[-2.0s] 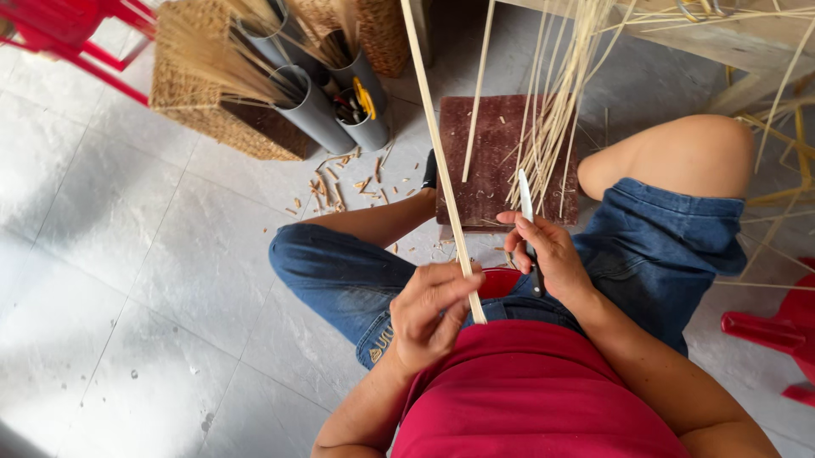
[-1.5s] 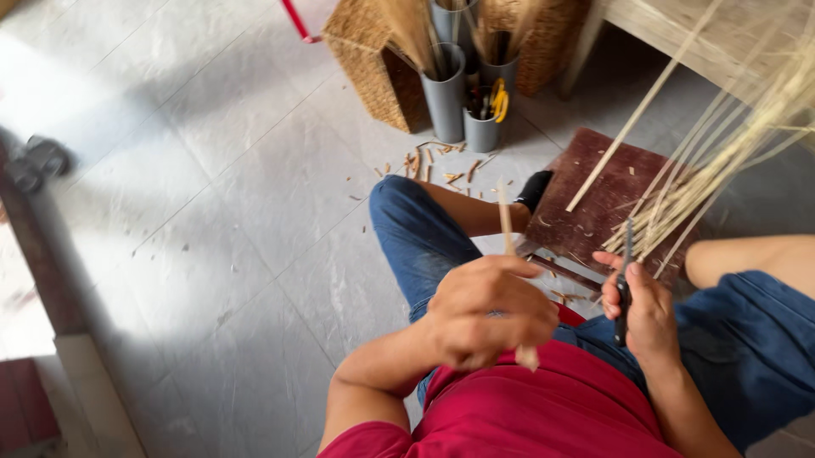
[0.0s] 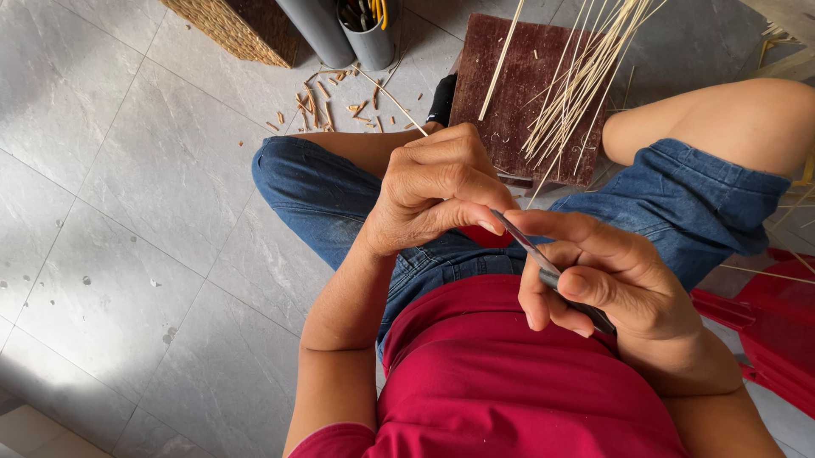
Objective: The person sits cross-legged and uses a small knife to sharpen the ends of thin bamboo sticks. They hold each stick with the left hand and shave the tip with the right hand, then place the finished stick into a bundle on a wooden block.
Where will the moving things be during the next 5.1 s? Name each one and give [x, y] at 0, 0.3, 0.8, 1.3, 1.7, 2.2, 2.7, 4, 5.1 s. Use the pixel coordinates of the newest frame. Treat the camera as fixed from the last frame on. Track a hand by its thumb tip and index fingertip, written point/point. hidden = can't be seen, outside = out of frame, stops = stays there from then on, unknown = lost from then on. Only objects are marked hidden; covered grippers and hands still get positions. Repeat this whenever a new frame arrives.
small black-handled knife: [550, 270] [549, 269] [548, 268] [546, 268] [546, 269] [546, 278] [543, 277] [535, 261] [542, 248]
long bamboo strip: [427, 136] [424, 137] [419, 134] [408, 135] [401, 143] [407, 157] [402, 164] [387, 168] [388, 166]
left hand: [497, 235]/[502, 208] [495, 240]/[505, 210] [496, 240]/[504, 210] [502, 240]/[504, 210] [507, 241]/[504, 214] [505, 254]/[508, 235] [501, 254]/[504, 237] [489, 242]/[495, 228] [495, 227]/[500, 215]
right hand: [572, 275]/[516, 220] [566, 275]/[511, 220] [569, 275]/[515, 224] [566, 273]/[516, 230] [565, 277]/[523, 231] [566, 285]/[524, 249] [564, 280]/[519, 251] [556, 264]/[500, 226] [560, 243]/[508, 212]

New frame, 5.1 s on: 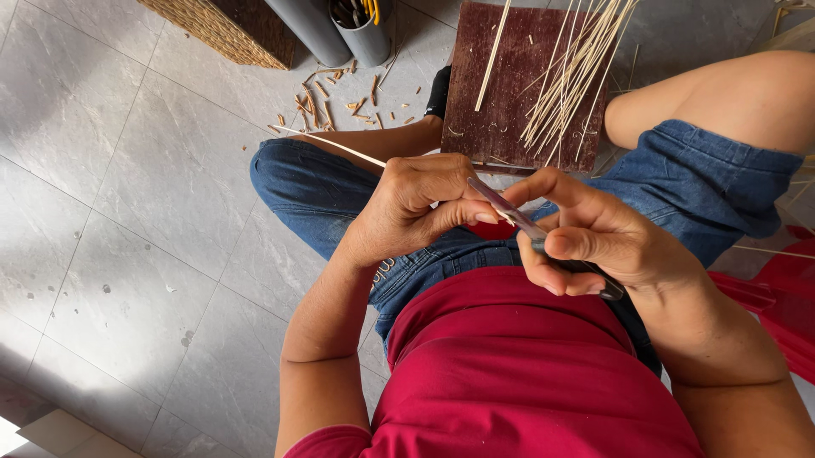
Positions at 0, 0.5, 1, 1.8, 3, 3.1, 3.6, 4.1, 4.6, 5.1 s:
small black-handled knife: [541, 239] [540, 210] [545, 198] hidden hidden hidden [701, 236] [728, 116] [516, 239] [574, 175]
long bamboo strip: [382, 164] [381, 162] [335, 205] [379, 223] [346, 257] [347, 257] [473, 304] [455, 209] [481, 222] [452, 167]
left hand: [492, 220]/[498, 207] [496, 195]/[497, 182] [495, 187]/[488, 175] [503, 419]/[516, 418] [516, 403]/[505, 391] [508, 407]/[506, 386] [482, 326]/[468, 290] [459, 216]/[448, 201] [477, 229]/[475, 221] [437, 169]/[431, 162]
right hand: [559, 234]/[506, 204] [558, 217]/[523, 189] [569, 200]/[532, 177] [642, 424]/[627, 432] [693, 388]/[698, 412] [672, 382]/[665, 406] [749, 252]/[688, 214] [789, 104]/[738, 94] [530, 260]/[497, 205] [596, 175]/[561, 154]

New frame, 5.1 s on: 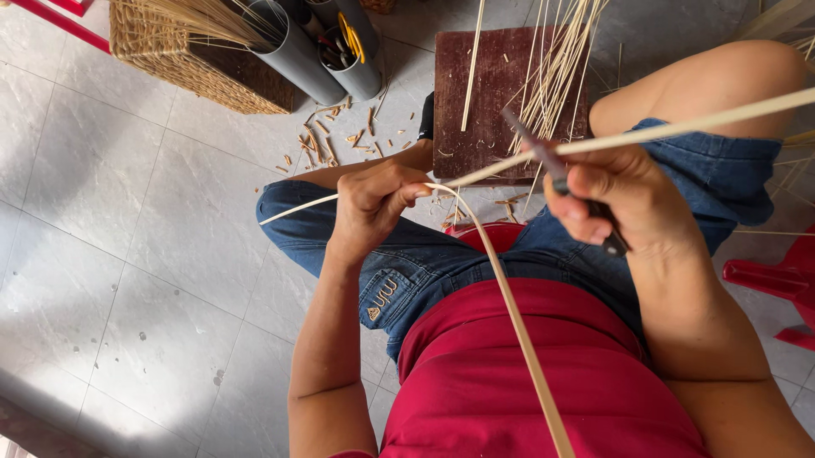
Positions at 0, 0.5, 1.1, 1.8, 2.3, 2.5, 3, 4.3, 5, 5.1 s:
small black-handled knife: [562, 181] [517, 190] [537, 154] [512, 158] [531, 119] [533, 137] [508, 134] [502, 135] [498, 143] [493, 147]
long bamboo strip: [443, 187] [470, 156] [482, 148] [505, 179] [491, 203] [512, 212] [513, 225] [529, 245] [493, 114] [493, 92]
left hand: [430, 190]/[424, 185] [463, 164]/[463, 150] [442, 150]/[441, 151] [460, 142]/[464, 141] [458, 130]/[459, 133] [465, 125]/[469, 130] [447, 130]/[452, 135] [470, 112]/[478, 117] stops
right hand: [582, 179]/[546, 163] [531, 188]/[494, 141] [549, 142]/[514, 131] [507, 145]/[476, 128] [529, 104]/[506, 90] [522, 120]/[497, 89] [507, 123]/[484, 112] [483, 121]/[460, 106] [471, 128]/[454, 117] [469, 132]/[452, 117]

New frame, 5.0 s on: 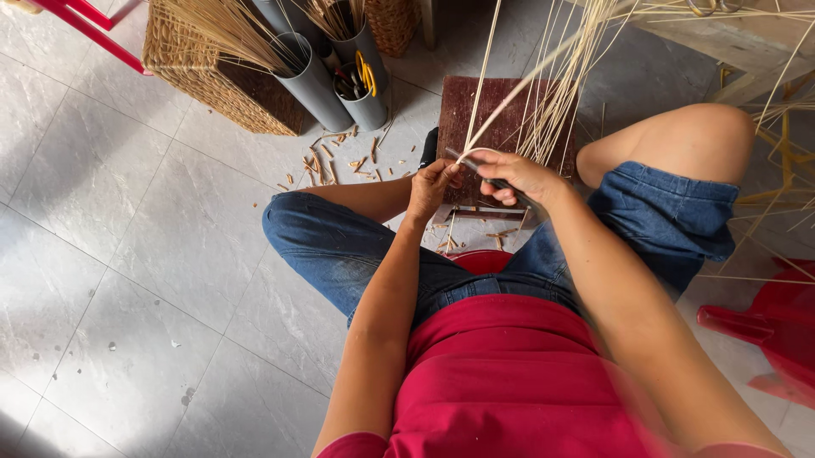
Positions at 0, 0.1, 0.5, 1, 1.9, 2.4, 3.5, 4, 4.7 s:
small black-handled knife: [493, 179] [488, 183] [484, 195] [484, 213] [505, 165] [563, 90] [567, 113] [565, 109] [683, 115]
long bamboo strip: [490, 153] [491, 133] [319, 104] [403, 106] [438, 123] [531, 95] [542, 112] [538, 117] [458, 176]
thin split bamboo strip: hidden hidden [435, 94] [445, 115] [466, 108] [502, 99] [498, 34] [519, 52] [519, 52]
left hand: [465, 151]/[474, 156] [463, 151]/[472, 156] [443, 149]/[445, 136] [443, 146]/[452, 157] [458, 175]/[470, 171] [480, 210]/[488, 210] [481, 120]/[475, 124] [477, 181]/[491, 183] [311, 254]/[318, 251]
right hand: [470, 163]/[453, 152] [467, 166]/[451, 153] [466, 180]/[448, 165] [468, 197]/[447, 183] [483, 161]/[473, 151] [531, 89]/[528, 89] [545, 100]/[544, 89] [547, 99]/[546, 106] [684, 85]/[686, 86]

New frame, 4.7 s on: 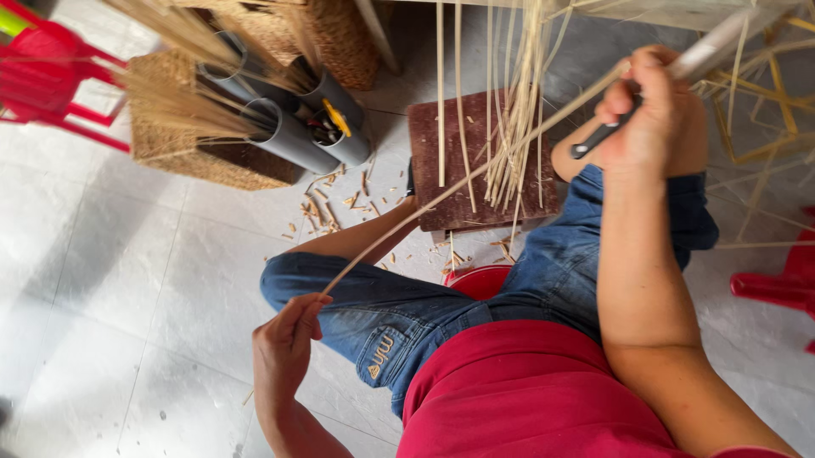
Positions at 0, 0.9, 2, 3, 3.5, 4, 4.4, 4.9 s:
small black-handled knife: [656, 89] [506, 194] [490, 214] [501, 272] [501, 272] [502, 278] stops
long bamboo strip: [439, 200] [408, 222] [449, 209] [428, 241] stops
left hand: [316, 303]/[323, 298] [372, 225]/[371, 218] [458, 218]/[445, 193] [472, 245]/[455, 215] [466, 238]/[451, 216] [472, 240]/[452, 220] [476, 241]/[454, 220] [469, 241]/[452, 226]
right hand: [649, 59]/[651, 59] [480, 200]/[463, 186] [469, 220]/[456, 212] [511, 258]/[473, 212] [511, 258]/[474, 214] [518, 264]/[475, 214] [512, 264]/[474, 217] [513, 268]/[476, 223]

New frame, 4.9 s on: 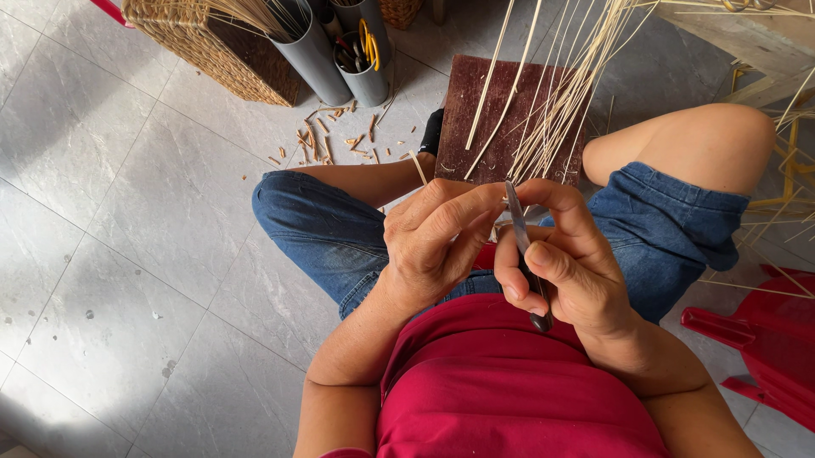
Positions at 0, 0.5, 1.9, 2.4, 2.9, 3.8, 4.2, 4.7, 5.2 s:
small black-handled knife: [526, 254] [528, 254] [517, 247] [505, 258] [457, 209] [522, 144] [568, 113] [539, 145] [534, 148]
long bamboo strip: [458, 198] [458, 198] [478, 193] [467, 200] [427, 171] [470, 190] [488, 192] [494, 191] [488, 196]
left hand: [503, 207]/[500, 184] [496, 211]/[500, 188] [489, 198]/[488, 178] [472, 196]/[466, 183] [293, 159]/[327, 147] [436, 251]/[438, 259] [417, 294]/[420, 298] [482, 180]/[501, 174] [486, 168]/[504, 187]
right hand: [542, 245]/[515, 191] [544, 242]/[518, 189] [527, 224]/[493, 179] [489, 229]/[459, 196] [447, 195]/[427, 174] [512, 150]/[530, 96] [553, 121]/[560, 80] [527, 154]/[535, 116] [525, 156]/[529, 118]

